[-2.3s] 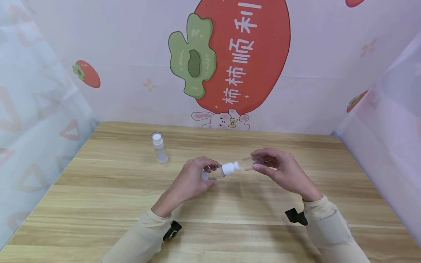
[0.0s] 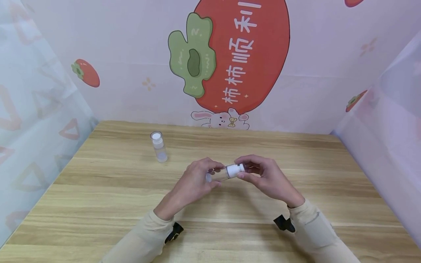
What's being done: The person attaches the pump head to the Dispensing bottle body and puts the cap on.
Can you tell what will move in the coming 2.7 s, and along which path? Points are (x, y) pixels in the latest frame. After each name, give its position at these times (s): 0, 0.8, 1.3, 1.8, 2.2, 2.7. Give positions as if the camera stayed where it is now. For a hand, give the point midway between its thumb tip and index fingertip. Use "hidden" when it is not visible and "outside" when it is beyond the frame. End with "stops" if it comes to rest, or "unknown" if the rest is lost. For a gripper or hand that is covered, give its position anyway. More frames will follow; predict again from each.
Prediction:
clear bottle with white pump: (224, 174) (225, 176) (224, 173) (223, 173) (214, 162) (203, 160)
clear plastic cap: (237, 170) (236, 173) (235, 171) (234, 170) (223, 156) (206, 149)
left hand: (221, 178) (222, 180) (221, 178) (219, 177) (211, 166) (201, 161)

